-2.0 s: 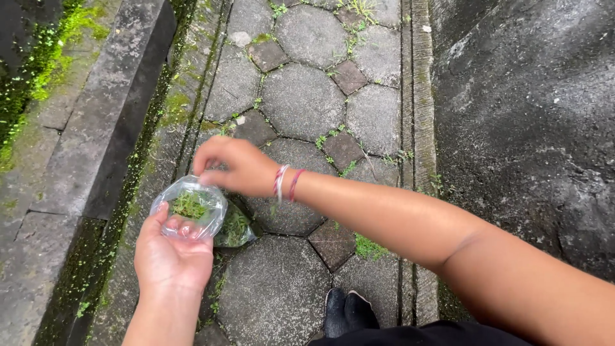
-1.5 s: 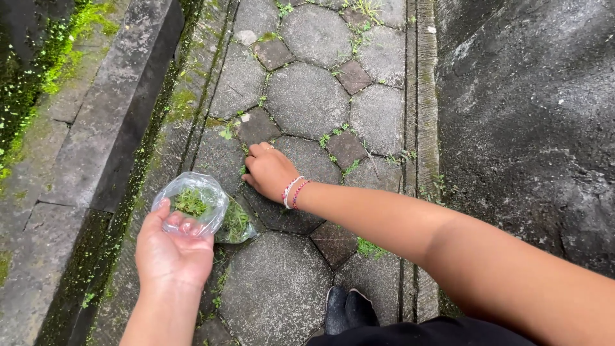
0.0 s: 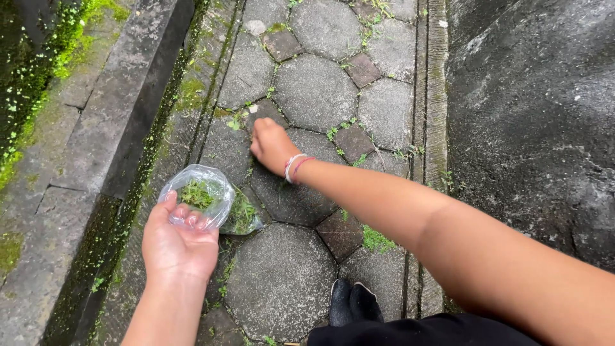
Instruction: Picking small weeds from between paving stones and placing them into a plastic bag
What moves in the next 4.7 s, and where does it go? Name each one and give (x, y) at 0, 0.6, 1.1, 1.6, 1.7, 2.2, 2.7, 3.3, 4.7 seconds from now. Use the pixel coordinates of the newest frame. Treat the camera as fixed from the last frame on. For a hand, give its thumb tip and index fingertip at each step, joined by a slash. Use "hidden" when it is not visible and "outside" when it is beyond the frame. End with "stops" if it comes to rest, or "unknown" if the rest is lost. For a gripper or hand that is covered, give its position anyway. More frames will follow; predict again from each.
left hand: (167, 199)/(171, 213) (172, 212)/(165, 218) (174, 214)/(165, 215) (179, 208)/(172, 208) (180, 209)/(174, 207) (180, 209)/(175, 206) (178, 204)/(173, 205) (175, 204)/(168, 208) (173, 210)/(167, 213)
right hand: (256, 143)/(258, 139) (265, 96)/(269, 90) (286, 97)/(282, 100) (257, 99)/(260, 102) (260, 97)/(255, 98) (258, 98)/(249, 97) (177, 145)/(179, 138) (237, 118)/(228, 113) (238, 109)/(238, 113)

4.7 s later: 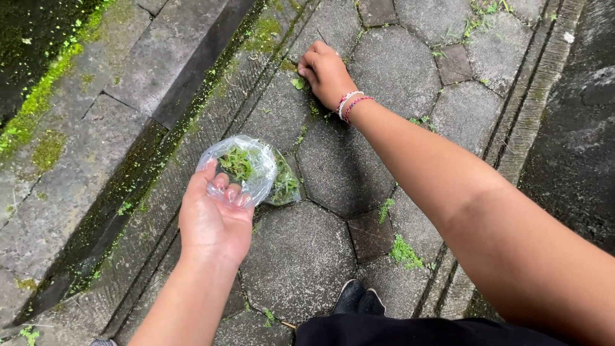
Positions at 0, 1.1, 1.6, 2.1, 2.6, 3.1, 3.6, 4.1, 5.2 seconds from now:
clear plastic bag of weeds: (248, 172) (249, 171) (252, 156) (261, 152) (260, 148) (248, 156) (252, 147) (229, 140) (265, 144)
left hand: (215, 164)/(208, 165) (219, 164)/(215, 159) (219, 145)/(220, 146) (231, 142)/(234, 142) (235, 139)/(231, 145) (226, 140)/(227, 143) (228, 130)/(226, 154) (198, 118)/(189, 125) (240, 121)/(235, 122)
right hand: (305, 70)/(304, 74) (312, 70)/(310, 70) (305, 75)/(308, 71) (309, 68)/(309, 71) (314, 64)/(310, 64) (259, 140)/(259, 137) (272, 145)/(273, 148) (310, 132)/(308, 130) (392, 128)/(396, 127)

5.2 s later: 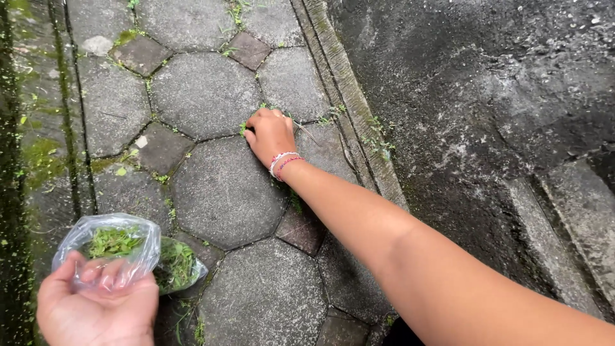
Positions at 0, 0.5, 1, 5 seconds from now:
clear plastic bag of weeds: (127, 252) (126, 251) (133, 230) (182, 185)
left hand: (74, 260)/(71, 263) (74, 257)/(71, 257) (82, 239)/(81, 238) unknown
right hand: (245, 132)/(248, 129) (240, 130)/(245, 133) (265, 124)/(258, 125) (264, 144)/(265, 143)

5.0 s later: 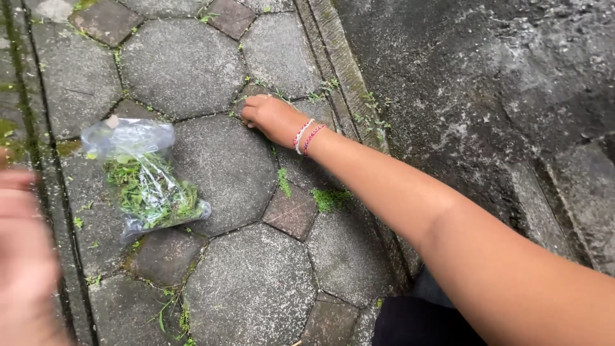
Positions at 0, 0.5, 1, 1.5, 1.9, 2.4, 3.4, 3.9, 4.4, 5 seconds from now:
clear plastic bag of weeds: (146, 179) (146, 179) (153, 166) (115, 221) (197, 187) stops
right hand: (250, 126)/(251, 125) (253, 122)/(247, 126) (122, 131)/(116, 130) (114, 190)/(98, 175) (199, 164)/(193, 142) (286, 95)/(286, 90) (310, 94)/(309, 101) (313, 90)/(313, 87) (321, 94)/(305, 82) (321, 95)/(314, 97)

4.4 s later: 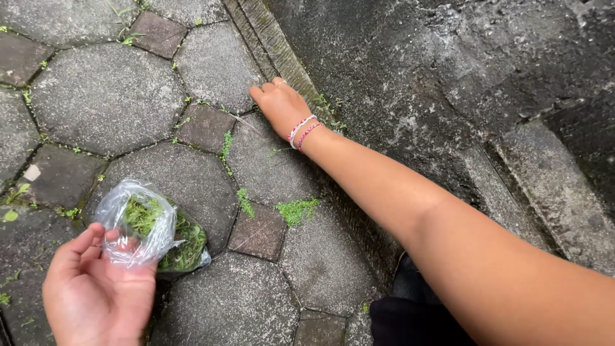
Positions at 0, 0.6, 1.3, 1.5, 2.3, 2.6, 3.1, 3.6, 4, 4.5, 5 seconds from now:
small green weed sprig: (245, 203) (245, 203) (245, 203) (245, 203) (245, 203) (245, 203) (242, 199) hidden hidden hidden (148, 163)
left hand: (93, 232)/(93, 229) (90, 235)/(89, 232) (88, 236)/(89, 235) (89, 237)/(89, 235) (87, 240)/(83, 238) (92, 237)/(93, 235) (97, 238)/(93, 237) (97, 241)/(94, 239) (94, 240)/(89, 239) (96, 242)/(90, 242) (108, 240)/(102, 233)
right hand: (278, 102)/(257, 93) (278, 103)/(271, 106) (290, 110)/(276, 113) (287, 112)/(262, 102) (241, 192)/(234, 182) (244, 222)/(237, 203) (243, 196)/(245, 198) (231, 138)/(231, 138) (228, 141)/(234, 146) (258, 149)/(232, 150) (127, 177)/(128, 179)

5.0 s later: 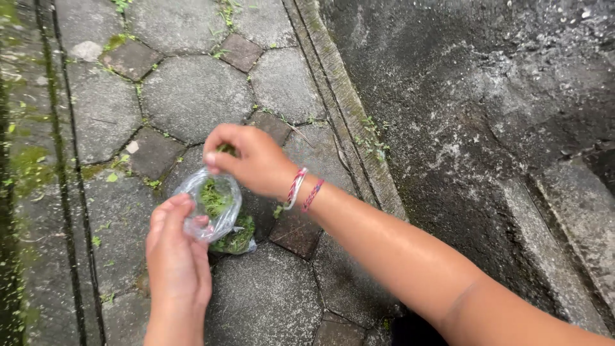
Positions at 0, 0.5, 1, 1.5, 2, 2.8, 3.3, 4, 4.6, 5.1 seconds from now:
clear plastic bag of weeds: (215, 210) (180, 224) (104, 230) (33, 200) (8, 151) (97, 285) (110, 324) outside outside outside
left hand: (188, 205)/(184, 199) (181, 232)/(166, 191) (97, 236)/(64, 183) (21, 208)/outside outside (44, 326)/(47, 316) outside outside outside outside
right hand: (209, 158)/(210, 160) (177, 199)/(172, 202) (132, 183)/(108, 187) (123, 178)/(121, 103) (73, 154)/(67, 126) (60, 266)/outside (64, 331)/(74, 318) (136, 196)/(121, 193) (145, 180)/(126, 180) (135, 155)/(106, 169)

